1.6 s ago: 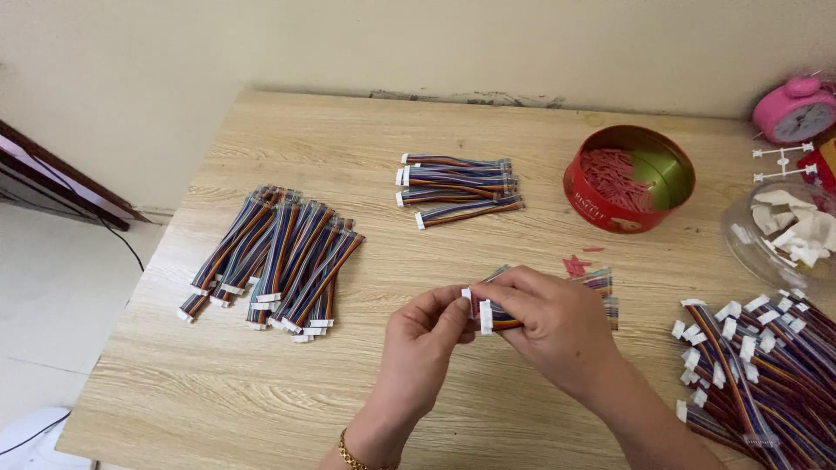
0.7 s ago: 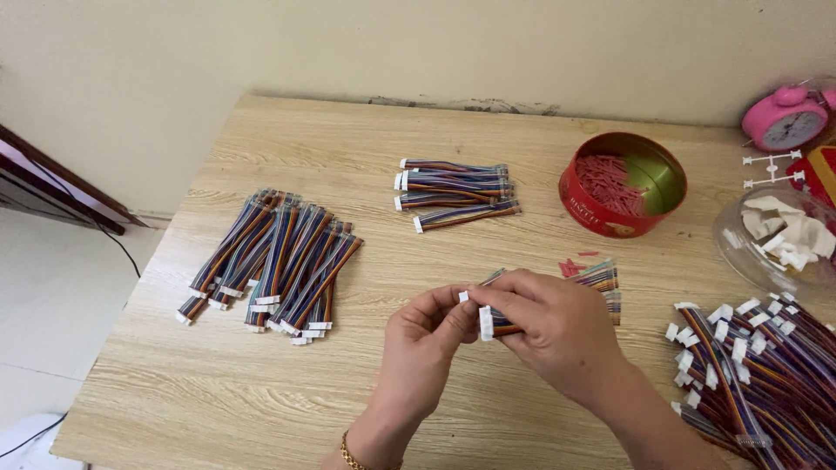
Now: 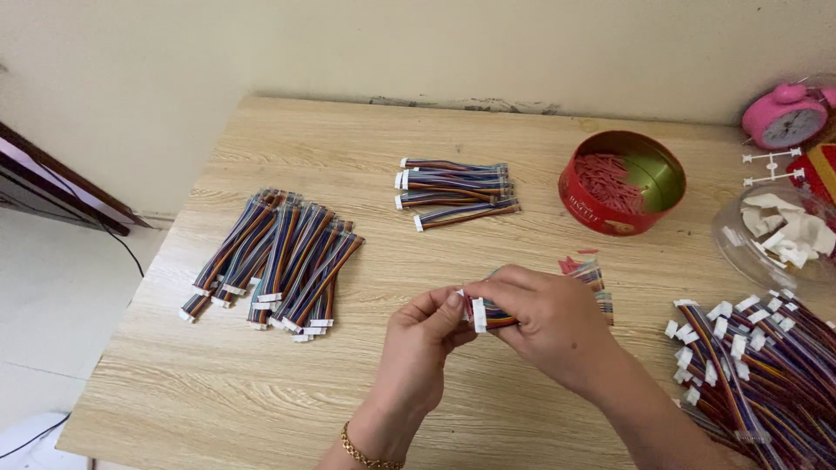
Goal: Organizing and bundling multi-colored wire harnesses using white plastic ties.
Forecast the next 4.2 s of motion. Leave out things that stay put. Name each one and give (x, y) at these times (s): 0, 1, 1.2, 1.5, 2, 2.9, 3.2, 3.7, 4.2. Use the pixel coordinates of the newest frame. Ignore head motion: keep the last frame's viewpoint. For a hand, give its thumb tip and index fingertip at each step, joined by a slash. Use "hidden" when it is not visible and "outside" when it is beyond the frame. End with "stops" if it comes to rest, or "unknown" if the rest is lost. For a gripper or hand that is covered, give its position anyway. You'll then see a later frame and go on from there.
rainbow wire harness with white connector: (529, 290) (553, 313) (553, 315) (550, 316) (547, 316) (526, 303) (534, 305) (524, 303) (526, 303)
small red plastic strip: (468, 307) (477, 308) (477, 313) (477, 314) (479, 321) (468, 305) (471, 309) stops
left hand: (454, 295)/(468, 299) (474, 317)/(479, 304) (474, 324)/(478, 313) (476, 323)/(480, 314) (469, 315)/(481, 312) (458, 300)/(471, 300) (462, 305)/(474, 300) (464, 310)/(477, 309) (456, 306)/(472, 302)
right hand: (483, 322)/(467, 287) (495, 311)/(501, 304) (489, 321)/(509, 316) (491, 322)/(507, 316) (491, 322)/(501, 317) (492, 305)/(499, 300) (475, 328)/(476, 284) (490, 321)/(472, 298) (488, 324)/(466, 291)

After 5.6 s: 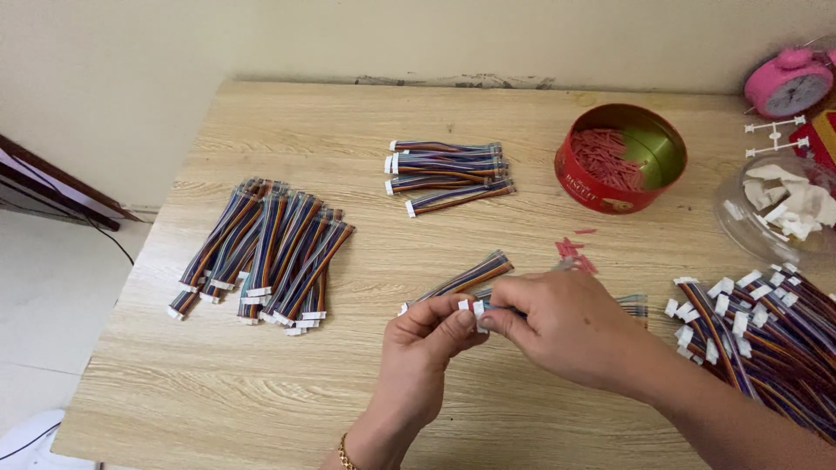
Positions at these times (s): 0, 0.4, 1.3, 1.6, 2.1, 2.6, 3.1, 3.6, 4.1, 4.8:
rainbow wire harness with white connector: (549, 309) (550, 317) (558, 317) (555, 314) (541, 322) (522, 306) (506, 300) (535, 313) (514, 313) (504, 314)
rainbow wire harness with white connector: (529, 290) (530, 297) (537, 292) (546, 310) (530, 290) (542, 307) (529, 304) (517, 305) (476, 337) (476, 337)
small red plastic strip: (470, 307) (476, 315) (481, 324) (482, 315) (471, 318) (458, 311) (440, 305) hidden hidden hidden
left hand: (464, 313)/(470, 304) (471, 322)/(479, 313) (474, 324)/(484, 318) (470, 313)/(480, 307) (461, 316)/(474, 310) (447, 306)/(460, 302) (428, 299)/(446, 292) (448, 318)/(459, 312) (457, 320)/(465, 301) (443, 320)/(447, 307)
right hand: (480, 321)/(502, 314) (489, 326)/(503, 322) (495, 332)/(518, 328) (496, 323)/(508, 319) (483, 326)/(500, 323) (490, 315)/(508, 312) (488, 307)/(486, 293) (470, 323)/(487, 317) (477, 326)/(477, 309) (487, 322)/(494, 312)

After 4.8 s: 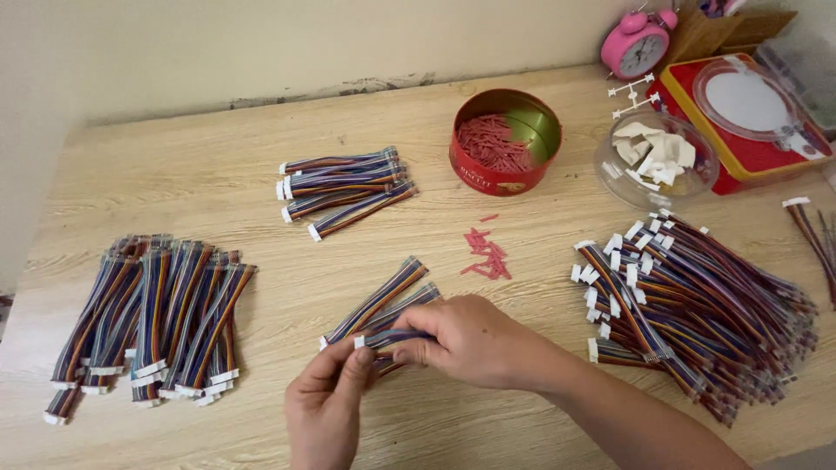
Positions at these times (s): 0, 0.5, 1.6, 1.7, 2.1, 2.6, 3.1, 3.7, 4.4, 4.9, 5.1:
rainbow wire harness with white connector: (421, 336) (416, 349) (398, 301) (406, 300) (424, 304) (419, 315) (418, 327) (447, 324) (450, 324) (445, 330) (435, 333)
small red plastic strip: hidden hidden hidden hidden hidden (356, 356) (361, 358) (367, 359) (374, 358) hidden hidden
left hand: (363, 355)/(366, 339) (353, 358)/(357, 351) (312, 351)/(325, 339) (319, 347)/(334, 335) (337, 342)/(350, 331) (352, 348)/(343, 322) (357, 360)/(340, 329) (354, 357)/(344, 326) (358, 359)/(344, 324) (371, 360)/(342, 329) (370, 353)/(342, 333)
right hand: (399, 355)/(407, 339) (423, 360)/(433, 360) (502, 214)/(505, 209) (496, 253)/(484, 238) (404, 349)/(388, 356) (367, 372)/(338, 324) (369, 390)/(350, 351) (371, 378)/(362, 347) (383, 381)/(372, 346) (380, 389)/(351, 355) (382, 393)/(351, 358)

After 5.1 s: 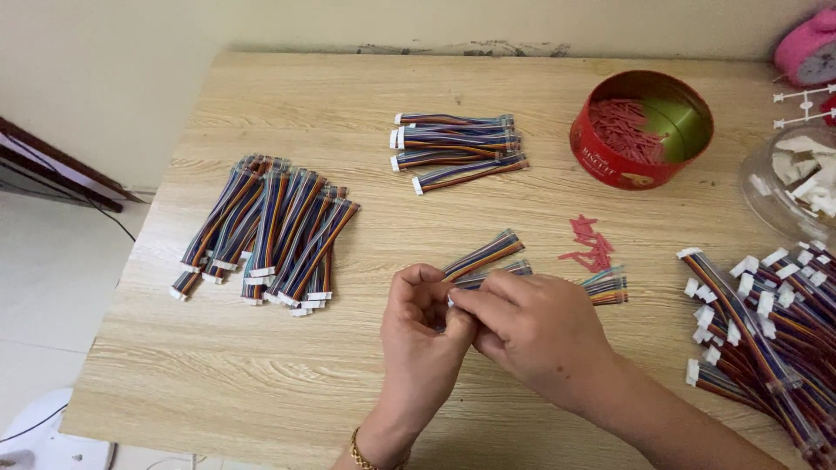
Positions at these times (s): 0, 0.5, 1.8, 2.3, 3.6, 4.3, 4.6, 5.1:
rainbow wire harness with white connector: (541, 295) (541, 296) (527, 289) (510, 289) (500, 266) (527, 281) (472, 311) (472, 311)
rainbow wire harness with white connector: (470, 174) (470, 174) (470, 174) (470, 174) (462, 254) (483, 265) (584, 258) (664, 236)
small red plastic strip: hidden hidden (461, 300) hidden (404, 277) (429, 285) hidden hidden
left hand: (467, 301)/(443, 275) (464, 303)/(437, 277) (442, 292)/(439, 280) (441, 298)/(443, 285) (388, 275)/(403, 263) (420, 291)/(431, 276) (404, 300)/(391, 277) (388, 154)/(367, 143)
right hand: (478, 337)/(457, 297) (480, 336)/(463, 300) (469, 318)/(460, 286) (457, 323)/(441, 286) (421, 286)/(437, 281) (444, 294)/(463, 294) (526, 267)/(531, 252) (621, 229)/(638, 221)

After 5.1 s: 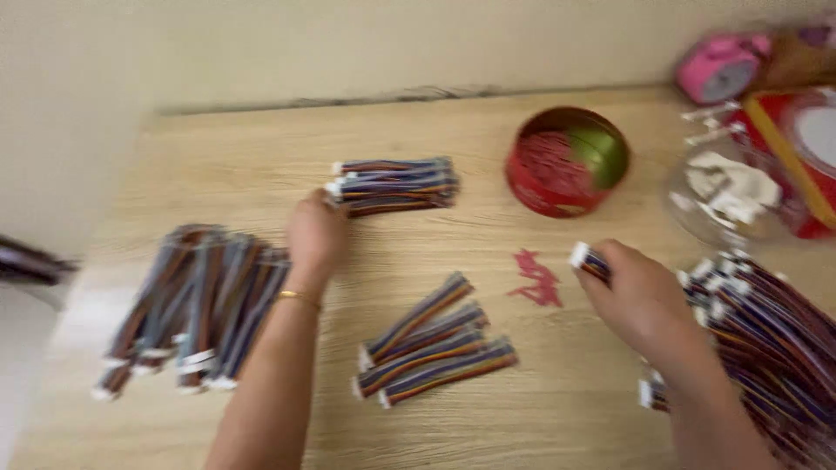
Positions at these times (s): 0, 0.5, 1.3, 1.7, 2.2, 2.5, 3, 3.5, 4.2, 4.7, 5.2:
rainbow wire harness with white connector: (617, 281) (615, 286) (588, 289) (611, 282) (614, 285) (591, 321) (504, 371) (510, 367) (513, 372) (523, 377) (521, 373)
rainbow wire harness with white connector: (389, 196) (401, 221) (411, 323) (412, 325) (414, 329) (441, 318) (480, 328) (492, 344) stops
small red plastic strip: hidden hidden hidden (569, 252) (574, 247) (528, 284) (423, 367) (421, 368) (424, 373) (427, 375) (429, 378)
left hand: (347, 207)/(327, 196) (350, 223)/(345, 210) (340, 356)/(339, 333) (345, 362)/(341, 338) (350, 367)/(346, 344) (374, 349)/(375, 326) (401, 354)/(400, 334) (413, 365)/(407, 335) (412, 375)/(403, 339) (416, 377)/(407, 338) (417, 374)/(406, 331)
right hand: (577, 274)/(592, 264) (566, 270)/(569, 265) (553, 288)/(555, 275) (572, 252)/(568, 246) (579, 255)/(574, 249) (541, 310)/(541, 294) (433, 394)/(419, 350) (440, 405)/(420, 354) (447, 403)/(419, 356) (461, 400)/(425, 364) (451, 401)/(416, 369)

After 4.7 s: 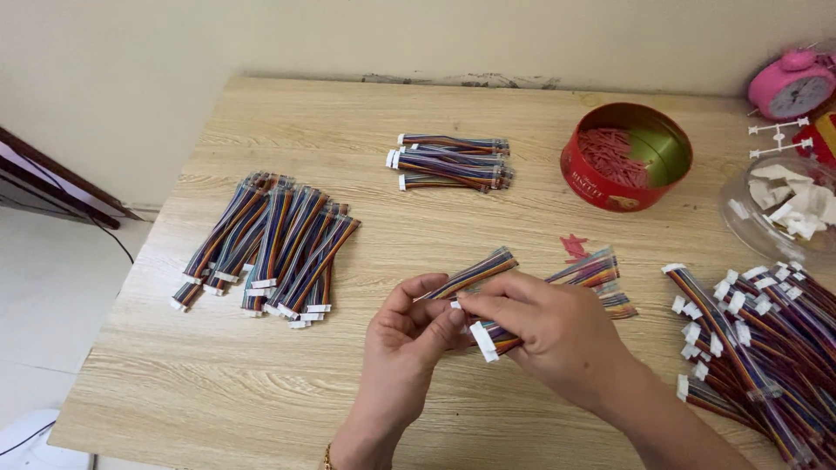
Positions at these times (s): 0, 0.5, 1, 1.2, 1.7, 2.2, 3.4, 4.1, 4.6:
rainbow wire harness with white connector: (536, 289) (531, 288) (530, 293) (532, 294) (573, 323) (569, 320) (538, 319) (543, 314) (543, 311)
small red plastic strip: (465, 313) (468, 315) (455, 301) (453, 301) (473, 322) (476, 324) (472, 326) stops
left hand: (455, 313)/(447, 282) (456, 311)/(447, 276) (452, 310)/(439, 274) (452, 307)/(439, 276) (470, 333)/(470, 312) (473, 328)/(478, 314) (461, 316)/(469, 308) (464, 321)/(472, 309) (462, 321)/(463, 295)
right hand: (496, 337)/(467, 299) (487, 336)/(460, 300) (492, 352)/(470, 283) (494, 332)/(502, 298) (497, 329)/(512, 325) (499, 330)/(516, 325) (501, 342)/(489, 311) (490, 356)/(461, 301) (497, 355)/(473, 311)

